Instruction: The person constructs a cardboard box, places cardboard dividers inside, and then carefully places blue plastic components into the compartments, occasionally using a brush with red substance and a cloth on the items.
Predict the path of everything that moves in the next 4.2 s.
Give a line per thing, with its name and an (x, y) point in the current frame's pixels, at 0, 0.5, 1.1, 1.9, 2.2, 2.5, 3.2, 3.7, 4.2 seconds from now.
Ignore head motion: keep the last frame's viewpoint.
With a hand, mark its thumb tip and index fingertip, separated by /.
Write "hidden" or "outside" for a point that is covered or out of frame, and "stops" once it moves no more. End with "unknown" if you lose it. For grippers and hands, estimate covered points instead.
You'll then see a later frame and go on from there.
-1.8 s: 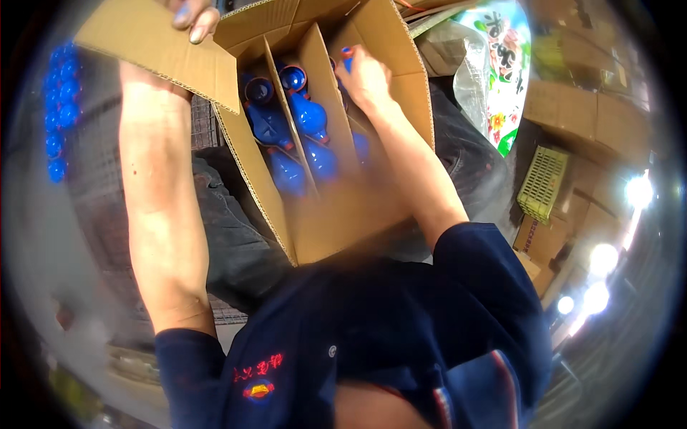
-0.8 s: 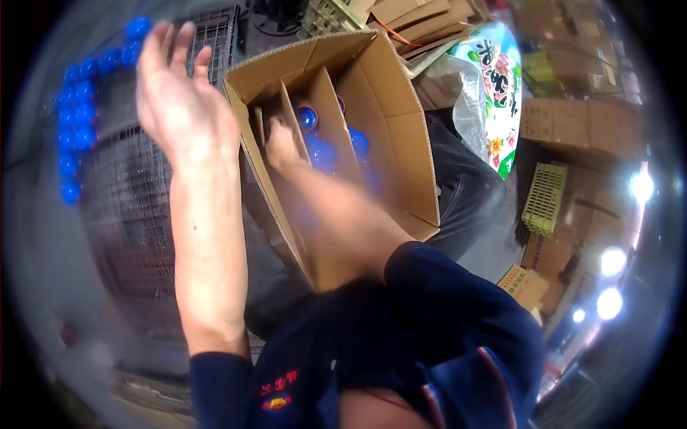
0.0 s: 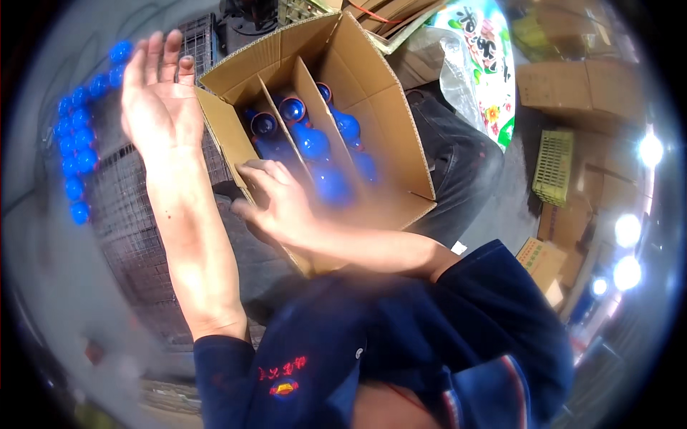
large cardboard divider sheet: (242, 161) (262, 180) (275, 178) hidden hidden hidden hidden hidden hidden
printed green and white plastic bag: (476, 64) (476, 64) (469, 69) (485, 40) (468, 38) (455, 71) (479, 59) (483, 67) (483, 67)
stack of small cardboard dividers: hidden hidden hidden (561, 82) (528, 50) (539, 68) (570, 139) (586, 235) (497, 365)
left hand: (138, 53)/(148, 43) (144, 61)/(158, 43) (208, 35)/(215, 27) (533, 71)/(525, 62) (527, 71)/(522, 62) (499, 101)/(502, 90) (516, 109)/(510, 64) (546, 247)/(551, 189) (336, 145)/(320, 101)
right hand: (241, 199)/(245, 166) (253, 130)/(253, 124) (499, 167)/(499, 164) (476, 83)/(467, 67) (472, 55)/(469, 49) (444, 40)/(446, 29) (477, 79)/(481, 74) (516, 218)/(519, 190) (368, 139)/(386, 56)

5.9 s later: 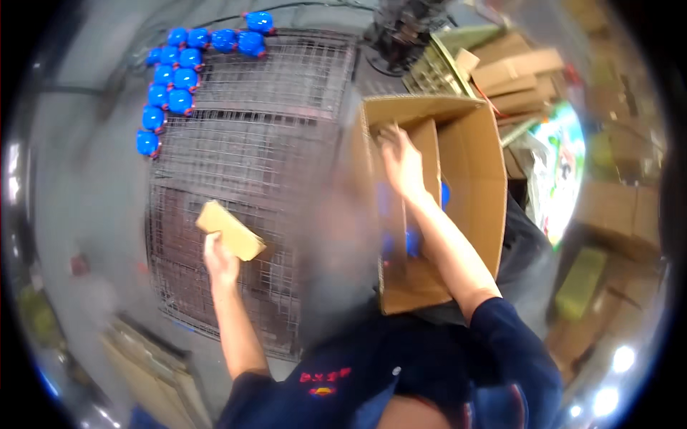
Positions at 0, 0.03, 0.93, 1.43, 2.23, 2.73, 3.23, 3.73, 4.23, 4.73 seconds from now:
stack of small cardboard dividers: (231, 231) (238, 221) (270, 65) (256, 53) hidden hidden (260, 285) (268, 283) outside (507, 360)
blue housing with red rims: (251, 43) (251, 43) (267, 51) (453, 145) (472, 174) (512, 263) (442, 159) hidden hidden hidden
blue housing with red rims: (223, 40) (223, 40) (223, 40) (231, 33) (254, 209) (247, 256) (238, 241) (238, 221) (294, 225) (440, 211)
left hand: (213, 233)/(218, 222) (215, 222)/(223, 213) (265, 65)/(277, 73) (240, 46)/(252, 49) (253, 230)/(259, 235) (253, 252)/(258, 253) (240, 248)/(251, 248) (272, 234)/(212, 201) (339, 237)/(260, 215) (449, 268)/(441, 218)
right hand: (388, 141)/(388, 125) (384, 147)/(389, 130) (383, 154)/(384, 143) (491, 153)/(460, 142) (510, 175)/(472, 156) (524, 258)/(501, 214) (443, 153)/(456, 143) (392, 142)/(403, 135) (422, 245)/(430, 195) (538, 299)/(537, 290)

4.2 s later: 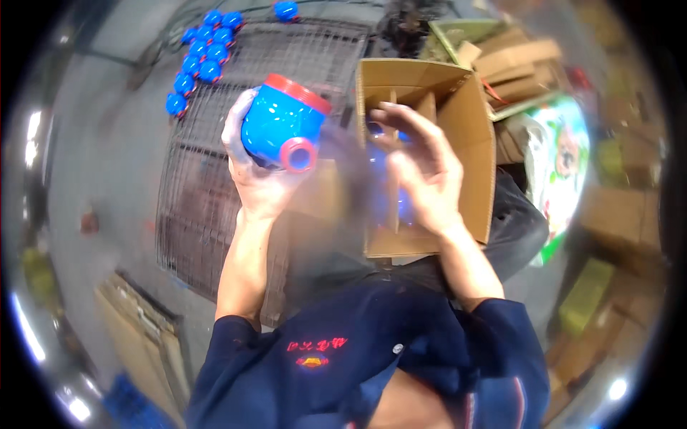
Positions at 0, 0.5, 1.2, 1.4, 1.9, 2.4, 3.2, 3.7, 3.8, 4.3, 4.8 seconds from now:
stack of small cardboard dividers: (317, 191) (379, 235) (483, 279) (509, 287) (511, 297) (511, 291) (485, 286) (495, 328) (478, 319) (230, 198) (295, 60)
blue housing with red rims: (282, 125) (429, 150) (520, 217) (550, 246) (555, 268) (555, 262) (534, 245) (569, 278) (556, 258) (385, 106) hidden
paintbrush with yellow handle: hidden (509, 288) (477, 277) (482, 289) (548, 322) (553, 322) (478, 273) hidden hidden hidden hidden
left hand: (323, 152)/(255, 102) (432, 199)/(425, 158) (512, 248)/(531, 190) (529, 259)/(562, 219) (528, 274)/(565, 241) (527, 268)/(564, 233) (508, 260)/(537, 210) (523, 284)/(552, 249) (504, 265)/(526, 236) (208, 146)/(215, 136) (289, 37)/(293, 44)
right hand: (394, 152)/(399, 111) (541, 281)/(540, 273) (482, 282)/(482, 284) (482, 301)/(478, 300) (550, 349)/(553, 345) (554, 350)/(556, 346) (484, 279)/(479, 277) (564, 285)/(559, 251) (566, 257)/(552, 227) (378, 108)/(392, 97) (375, 135)/(382, 126)

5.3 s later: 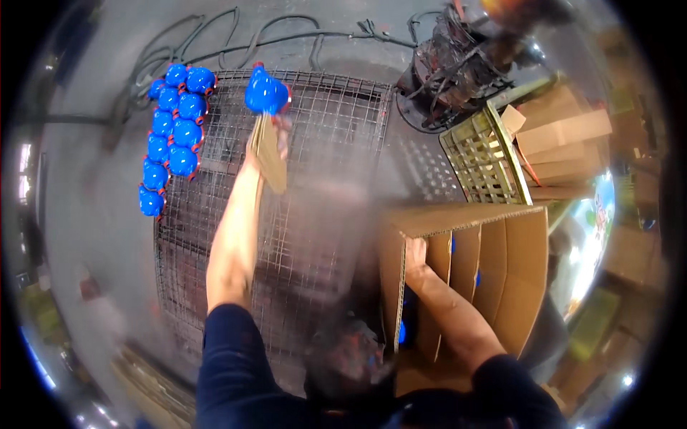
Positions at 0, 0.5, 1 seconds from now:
stack of small cardboard dividers: (269, 153) (294, 383) outside
blue housing with red rims: (266, 93) (278, 320) (488, 400)
left hand: (266, 118)/(280, 118) (276, 341)/(277, 325) outside/(411, 427)
right hand: (393, 242)/(397, 230) (449, 284)/(437, 262) (518, 366)/(500, 359)

